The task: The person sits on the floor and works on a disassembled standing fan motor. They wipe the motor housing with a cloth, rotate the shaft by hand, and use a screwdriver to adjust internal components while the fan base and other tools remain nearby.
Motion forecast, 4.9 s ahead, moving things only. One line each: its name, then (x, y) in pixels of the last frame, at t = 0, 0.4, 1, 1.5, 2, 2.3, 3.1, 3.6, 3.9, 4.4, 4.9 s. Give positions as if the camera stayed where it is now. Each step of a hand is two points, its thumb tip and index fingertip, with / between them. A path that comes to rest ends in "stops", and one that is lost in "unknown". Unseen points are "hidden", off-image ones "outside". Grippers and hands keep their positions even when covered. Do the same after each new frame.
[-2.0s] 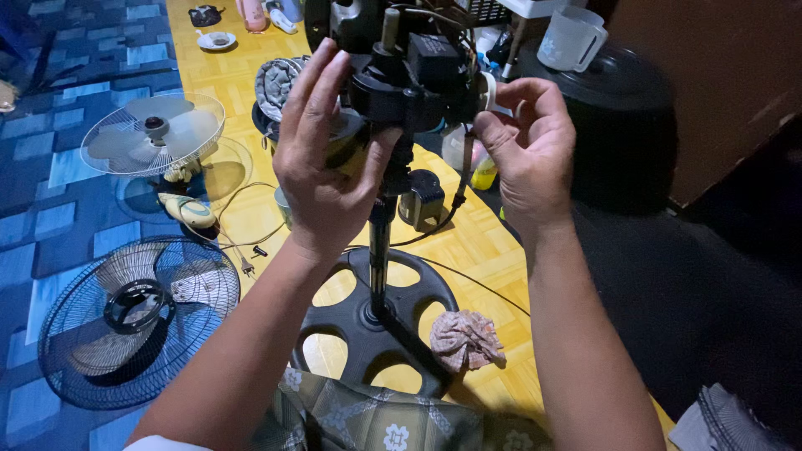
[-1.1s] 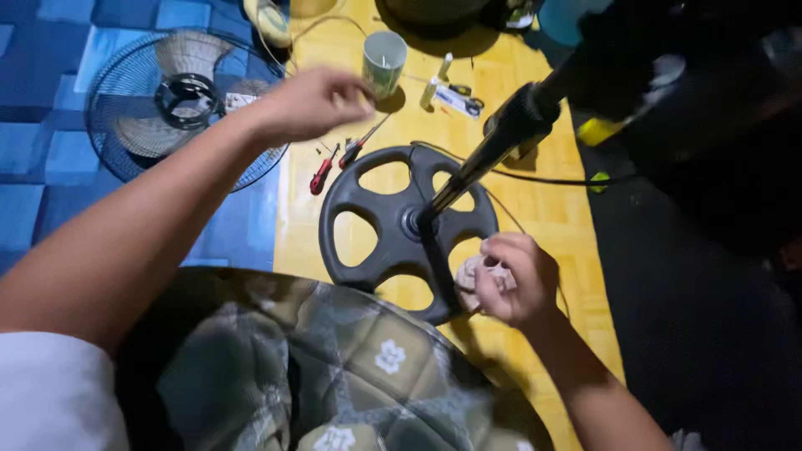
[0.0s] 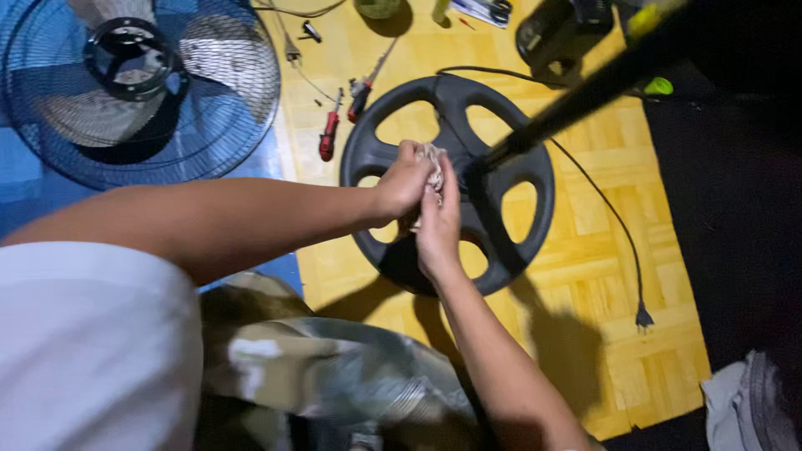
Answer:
black standing fan with exposed motor: (564, 110) (564, 110) (564, 110) (564, 110) (564, 110) (564, 110) (564, 110) outside outside (548, 26) (567, 45)
checkered cloth rag: (430, 169) (349, 153) (299, 144) (307, 143) (239, 174) stops
long screwdriver with black handle and red ends: (365, 90) (365, 90) (382, 90) (380, 94) (399, 119) (461, 186) outside outside outside outside outside
left hand: (426, 165)/(427, 170) (353, 147)/(349, 152) (300, 141)/(295, 137) (305, 146)/(303, 130) (322, 89)/(321, 21) (395, 89)/(402, 71) unknown
right hand: (432, 190)/(442, 166) (369, 146)/(355, 145) (351, 103)/(363, 96) (353, 111)/(363, 92) (395, 129)/(381, 126) (459, 287)/(471, 249) unknown

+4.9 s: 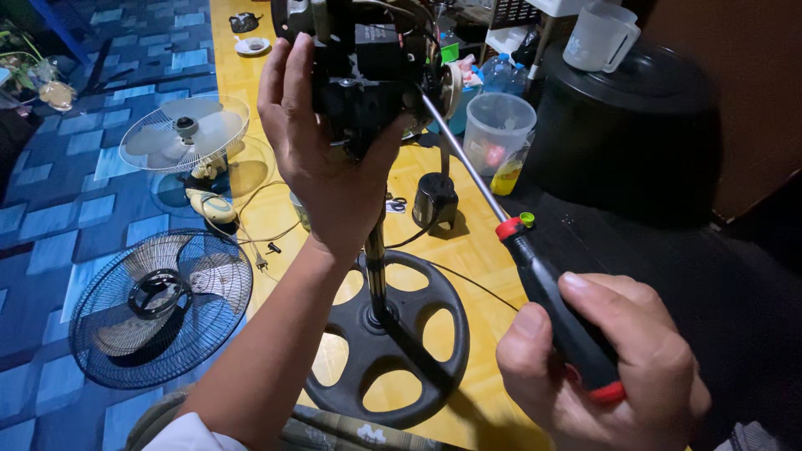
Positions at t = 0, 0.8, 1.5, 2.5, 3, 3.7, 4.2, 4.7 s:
black standing fan with exposed motor: (375, 232) (370, 236) (371, 234) (367, 208) (375, 205) (379, 223) stops
long screwdriver with black handle and red ends: (516, 239) (462, 227) (501, 197) (540, 177) (536, 222) (409, 296) (285, 312) (281, 331)
left hand: (404, 118)/(306, 56) (403, 124)/(313, 68) (401, 119)/(313, 62) (373, 134)/(412, 56) (364, 133)/(421, 64) (219, 175)/(197, 140) (275, 303)/(286, 307) (275, 321)/(261, 308)
right hand: (523, 298)/(590, 273) (426, 297)/(462, 293) (529, 261)/(597, 263) (580, 244)/(639, 227) (558, 282)/(632, 282) (419, 321)/(443, 310) (277, 317)/(288, 314) (353, 274)/(360, 269)

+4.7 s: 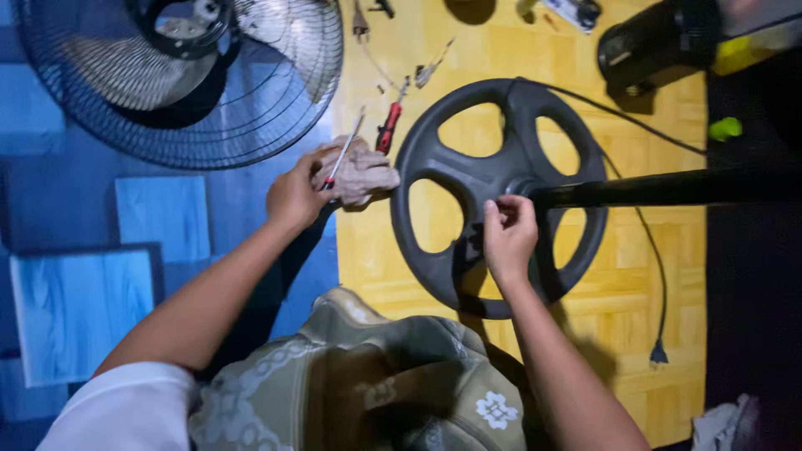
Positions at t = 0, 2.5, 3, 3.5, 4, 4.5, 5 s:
black standing fan with exposed motor: (614, 192) (742, 262) (762, 302) (678, 248) (608, 265) (585, 271) (577, 269)
long screwdriver with black handle and red ends: (327, 185) hidden hidden (291, 202) stops
right hand: (484, 198)/(494, 194) (651, 320)/(650, 331) (713, 371)/(717, 375) (686, 407)/(696, 417) (659, 398)/(671, 399) (640, 394)/(654, 397) (619, 387)/(638, 375)

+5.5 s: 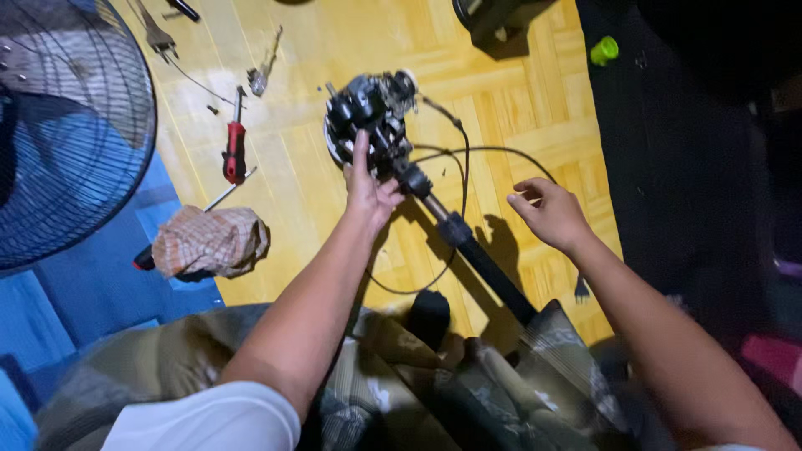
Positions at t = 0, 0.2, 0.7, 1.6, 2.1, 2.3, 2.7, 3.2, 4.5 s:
black standing fan with exposed motor: (452, 229) (436, 211) (435, 175) (435, 169) stops
left hand: (362, 138)/(369, 149) (368, 142)/(384, 152) (376, 124)/(401, 138) (381, 115)/(406, 132) (399, 109)/(391, 127) (399, 112)/(390, 130) (401, 116)/(398, 129) (387, 110)/(400, 124) (388, 111)/(405, 126)
right hand: (513, 200)/(520, 192) (487, 144)/(491, 136) (429, 91)/(421, 62) (434, 87)/(426, 56) (434, 83)/(424, 51) (428, 92)/(428, 42) (432, 83)/(426, 43) stops

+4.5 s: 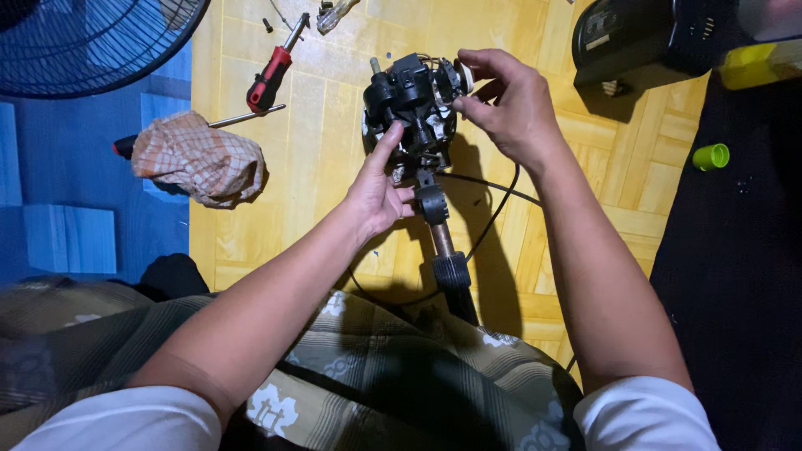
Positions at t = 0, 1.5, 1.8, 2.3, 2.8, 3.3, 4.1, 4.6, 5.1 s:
right hand: (458, 105)/(463, 57) (453, 113)/(464, 66) (484, 94)/(489, 66) (525, 103)/(525, 96) (479, 88)/(483, 70) (522, 152)/(527, 149) (507, 177)/(512, 174) (477, 127)/(481, 115) (487, 130)/(499, 129)

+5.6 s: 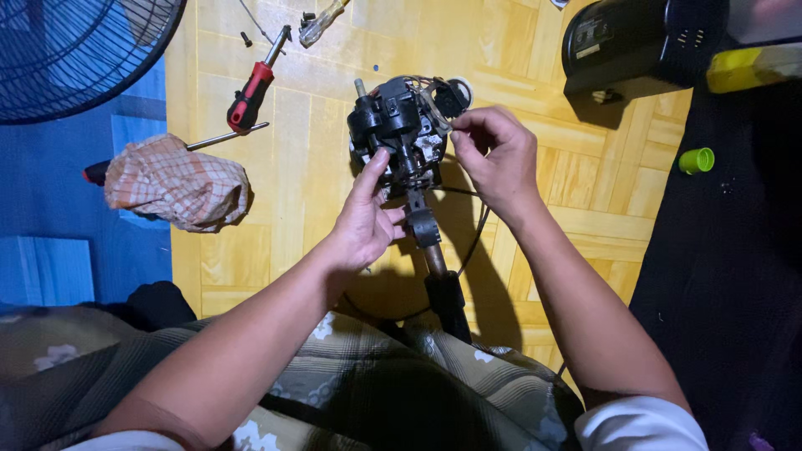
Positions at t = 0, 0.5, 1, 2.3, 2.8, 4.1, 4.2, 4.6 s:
right hand: (457, 133)/(459, 126) (458, 113)/(462, 107) (464, 110)/(464, 106) (445, 114)/(447, 110) (448, 109)/(449, 109) (453, 115)/(453, 105) stops

